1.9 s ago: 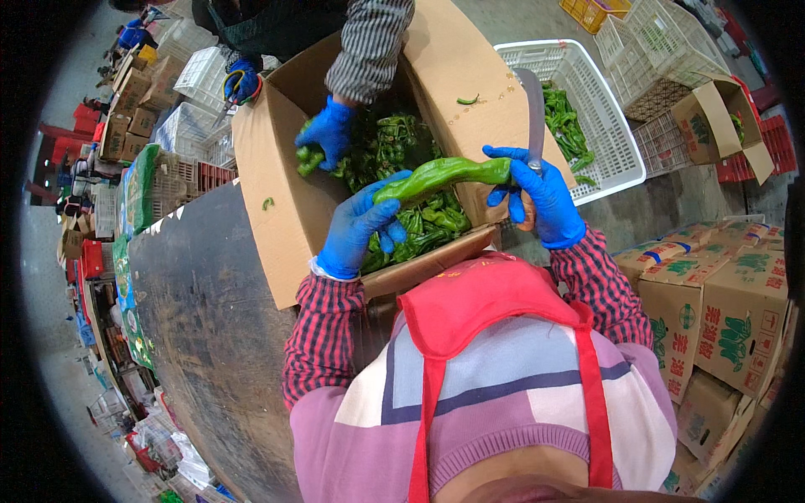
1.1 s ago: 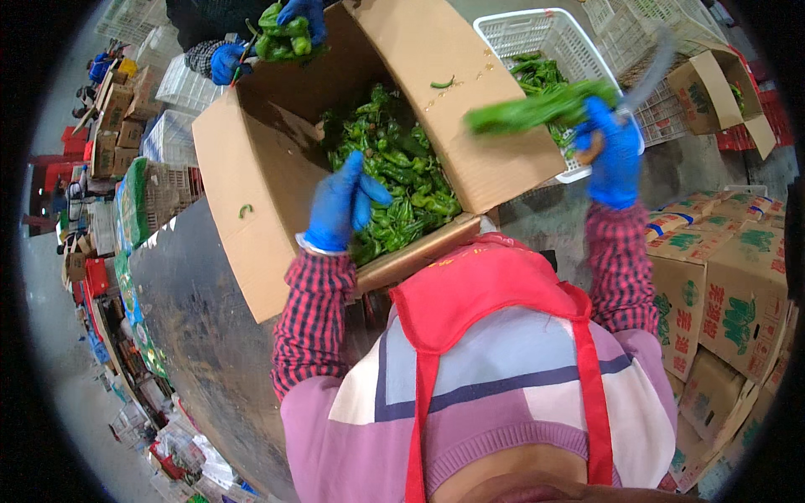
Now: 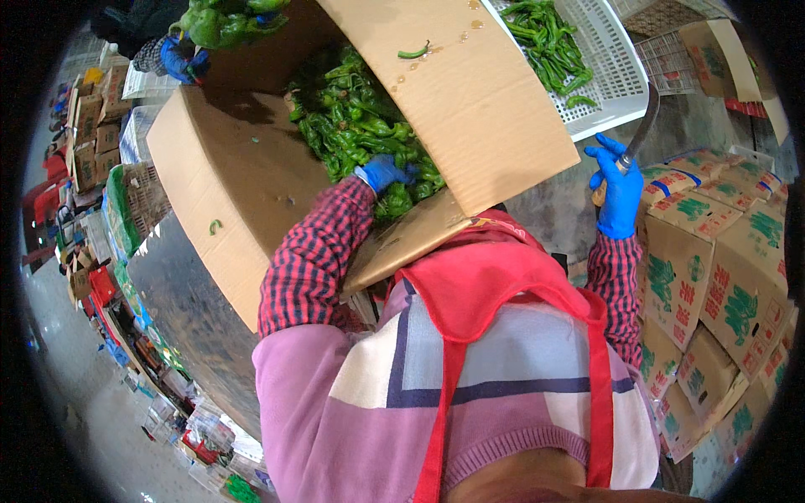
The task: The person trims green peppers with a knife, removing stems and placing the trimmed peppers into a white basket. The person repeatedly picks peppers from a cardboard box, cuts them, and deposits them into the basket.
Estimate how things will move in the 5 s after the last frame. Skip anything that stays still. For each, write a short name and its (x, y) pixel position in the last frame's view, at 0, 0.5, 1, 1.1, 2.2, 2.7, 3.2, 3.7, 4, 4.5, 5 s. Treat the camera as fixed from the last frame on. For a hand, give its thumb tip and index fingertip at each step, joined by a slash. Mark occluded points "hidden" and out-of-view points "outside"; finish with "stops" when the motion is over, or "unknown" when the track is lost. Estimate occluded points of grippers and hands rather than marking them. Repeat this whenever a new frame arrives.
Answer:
curved knife with wooden handle: (634, 147) (647, 138) (426, 194) (440, 177) (509, 132) (480, 138) (403, 155) (525, 142) (686, 70) (639, 130) (573, 127)
twisted green pepper: hidden (366, 184) (348, 209) (356, 200) (432, 161) (423, 184) (378, 209) (430, 174) (612, 41) hidden hidden
left hand: (412, 178)/(415, 167) (334, 187)/(338, 122) (326, 219)/(302, 170) (325, 197)/(321, 132) (373, 134)/(401, 168) (435, 200)/(418, 103) (404, 218)/(414, 176) (391, 211)/(396, 165) (412, 189)/(414, 159) (439, 179)/(456, 153) (387, 167)/(397, 140)
right hand: (601, 150)/(601, 138) (592, 139)/(586, 118) (413, 235)/(390, 186) (421, 223)/(396, 184) (492, 134)/(448, 152) (451, 149)/(426, 172) (442, 157)/(442, 150) (482, 161)/(472, 133) (654, 65)/(664, 47) (612, 133)/(613, 117) (548, 141)/(544, 115)

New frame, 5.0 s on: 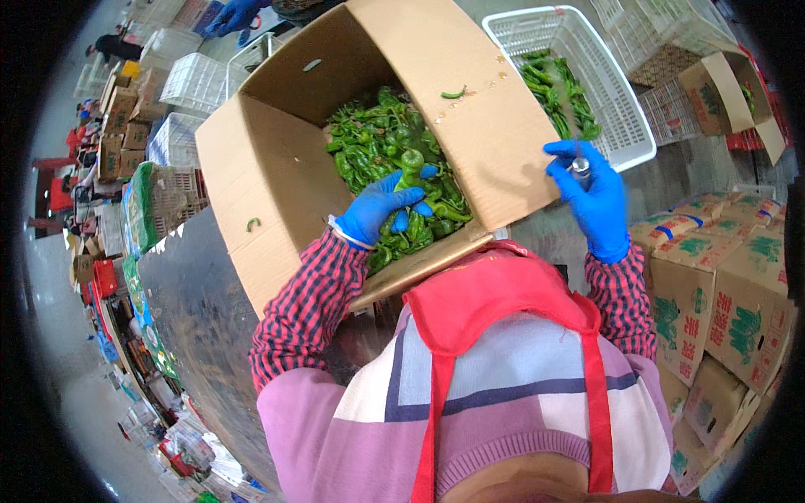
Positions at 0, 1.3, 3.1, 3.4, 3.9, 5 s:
curved knife with wooden handle: (576, 157) (421, 191) (512, 185) (578, 168) (628, 154) (573, 155)
slender curved green pepper: (409, 180) (399, 222) (450, 220) (506, 170) hidden hidden
left hand: (421, 191)/(430, 171) (403, 223)/(413, 185) (412, 216)/(409, 166) (384, 176)/(391, 163) (424, 231)/(429, 221) (366, 170)/(385, 150)
right hand: (556, 169)/(554, 148) (447, 194)/(447, 184) (498, 224)/(480, 182) (544, 192)/(545, 152) (596, 161)/(600, 142) (528, 184)/(520, 163)

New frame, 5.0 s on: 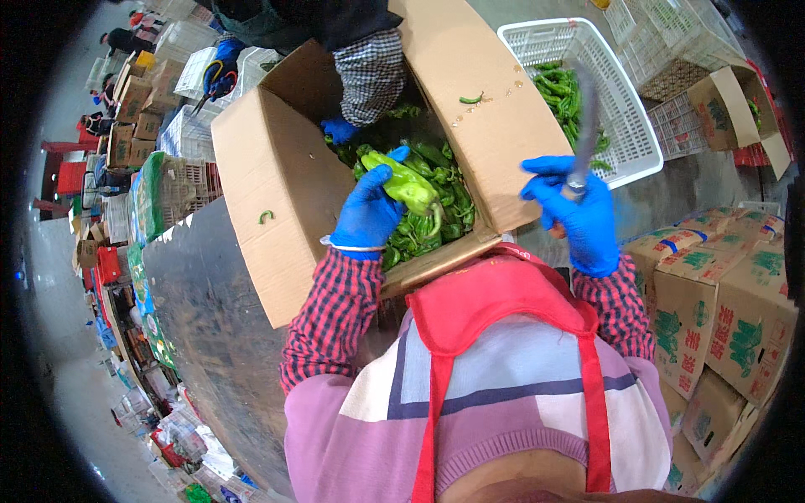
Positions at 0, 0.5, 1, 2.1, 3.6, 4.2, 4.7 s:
curved knife with wooden handle: (582, 161) (482, 165) (482, 177) (488, 156) (636, 176) (645, 183) (548, 176)
pale green pepper: (402, 182) (401, 195) (425, 201) (405, 229) hidden hidden hidden
left hand: (381, 168)/(400, 151) (397, 201)/(384, 167) (398, 206)/(392, 179) (419, 253)/(443, 232) (411, 245)/(424, 232) (442, 244)/(448, 220) (414, 183)/(421, 155)
right hand: (538, 188)/(531, 167) (453, 204)/(449, 179) (466, 184)/(459, 210) (493, 168)/(498, 164) (607, 177)/(614, 160) (617, 186)/(621, 171) (546, 181)/(542, 160)

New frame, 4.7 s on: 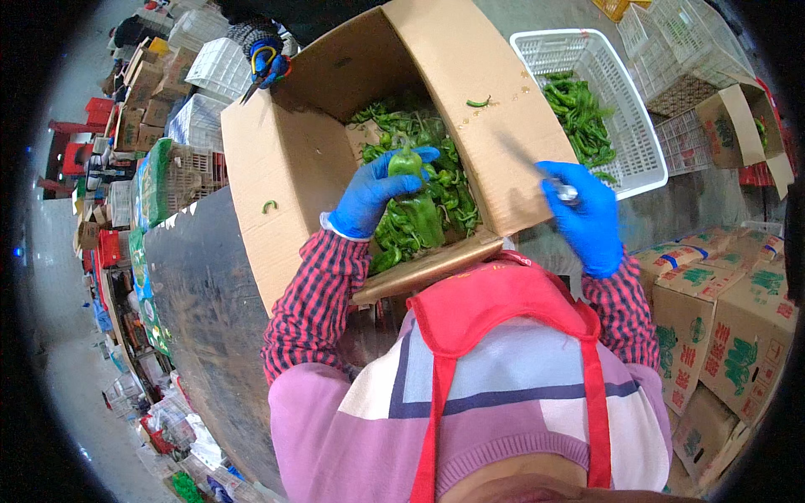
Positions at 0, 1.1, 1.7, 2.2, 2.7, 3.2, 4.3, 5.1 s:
curved knife with wooden handle: (551, 181) (504, 158) (517, 163) (517, 165) (519, 163) (685, 134) (558, 158) (521, 144)
bumpy green pepper: (414, 192) (408, 200) (423, 202) (431, 203) (445, 209) (604, 105) hidden hidden
large broad green pepper: hidden hidden hidden hidden hidden hidden (409, 207) (432, 192)
left hand: (418, 181)/(427, 155) (386, 236)/(361, 164) (390, 237)/(381, 177) (383, 217)/(408, 207) (388, 203)/(416, 239) (367, 236)/(367, 230) (395, 227)/(417, 200) (329, 190)/(408, 188)
right hand: (549, 187)/(546, 165) (470, 191)/(453, 182) (477, 207)/(468, 164) (480, 196)/(469, 164) (485, 192)/(475, 187) (649, 131)/(654, 115) (523, 177)/(515, 159) (492, 147)/(490, 158)

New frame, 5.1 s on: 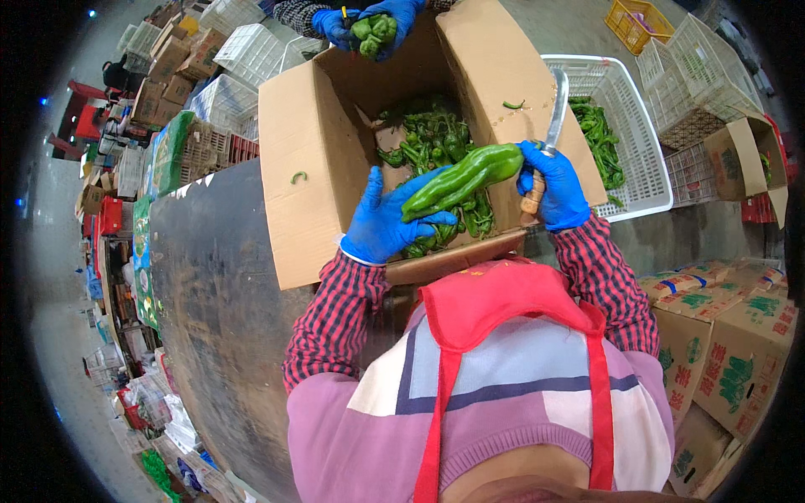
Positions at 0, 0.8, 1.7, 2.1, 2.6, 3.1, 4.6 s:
curved knife with wooden handle: (550, 145) (703, 137) (580, 142) (571, 145) (567, 137) (566, 133) (561, 150)
large broad green pepper: (465, 179) (613, 99) hidden hidden hidden hidden hidden
left hand: (370, 163)/(442, 174) (405, 164)/(421, 155) (420, 221)/(420, 219) (428, 246)/(427, 245) (428, 247)/(423, 234) (443, 215)/(439, 191) (309, 195)/(346, 164)
right hand: (524, 144)/(520, 155) (668, 115)/(669, 122) (547, 151)/(543, 146) (542, 158)/(540, 150) (540, 152)/(539, 149) (541, 145)/(540, 143) (550, 180)/(543, 160)

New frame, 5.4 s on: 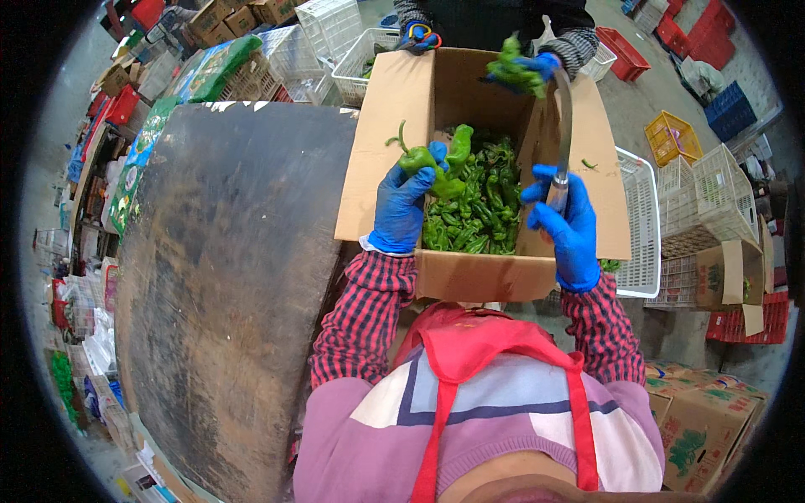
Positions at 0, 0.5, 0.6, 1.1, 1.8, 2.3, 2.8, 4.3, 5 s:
curved knife with wooden handle: (561, 166) (500, 207) (518, 211) (661, 233) (699, 274) (646, 292) (647, 277) (646, 282) (660, 280)
bent green pepper: (430, 174) (447, 202) (472, 203) (638, 225) (644, 236) (644, 227) (630, 219) (612, 267) (614, 258)
large tapered green pepper: (458, 148) (456, 165) (486, 167) (657, 224) (670, 257) (647, 251) (634, 250) (633, 265) (635, 254)
left hand: (427, 170)/(431, 150) (472, 210)/(464, 192) (492, 216)/(487, 194) (633, 245)/(640, 229) (644, 202)/(659, 214) (646, 204)/(657, 211) (640, 220)/(639, 219) (627, 247)/(630, 258) (629, 239)/(632, 240)
right hand: (543, 204)/(543, 172) (519, 219)/(526, 210) (540, 225)/(547, 218) (666, 247)/(671, 241) (691, 266)/(689, 246) (661, 275)/(652, 270) (647, 269)/(628, 271) (644, 274)/(634, 268) (648, 285)/(644, 268)

